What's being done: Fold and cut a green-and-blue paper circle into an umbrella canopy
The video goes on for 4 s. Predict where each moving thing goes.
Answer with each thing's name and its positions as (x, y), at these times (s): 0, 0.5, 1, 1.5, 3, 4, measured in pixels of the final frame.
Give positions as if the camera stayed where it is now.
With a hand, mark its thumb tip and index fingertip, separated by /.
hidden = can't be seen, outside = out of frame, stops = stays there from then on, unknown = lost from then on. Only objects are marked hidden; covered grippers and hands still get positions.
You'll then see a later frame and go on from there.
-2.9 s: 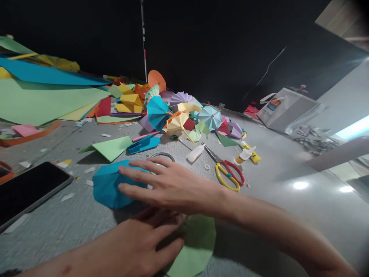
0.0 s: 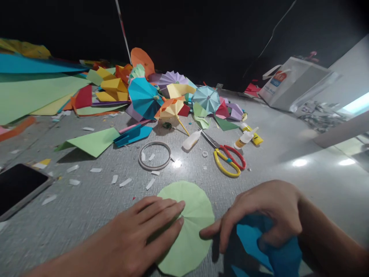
blue creased paper circle: (266, 246) (263, 244) (263, 243) (263, 239) (201, 243) (188, 221)
left hand: outside/(190, 230) (140, 213)/(169, 191) (142, 179)/(161, 199) (141, 178)/(156, 200) (177, 249)/(190, 235) outside/(184, 230)
right hand: (277, 252)/(215, 255) (272, 249)/(216, 256) (276, 246)/(215, 253) (276, 246)/(213, 253) (198, 232)/(189, 205) (189, 209)/(183, 184)

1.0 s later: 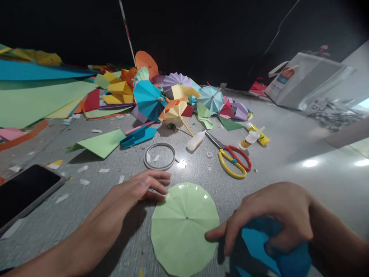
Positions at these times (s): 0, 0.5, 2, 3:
blue creased paper circle: (271, 248) (271, 243) (206, 245) (193, 222)
left hand: (148, 180)/(166, 200) (146, 179)/(161, 200) (182, 250)/(195, 237) outside/(189, 231)
right hand: (285, 251)/(220, 256) (285, 251)/(218, 255) (203, 234)/(194, 207) (194, 210)/(187, 185)

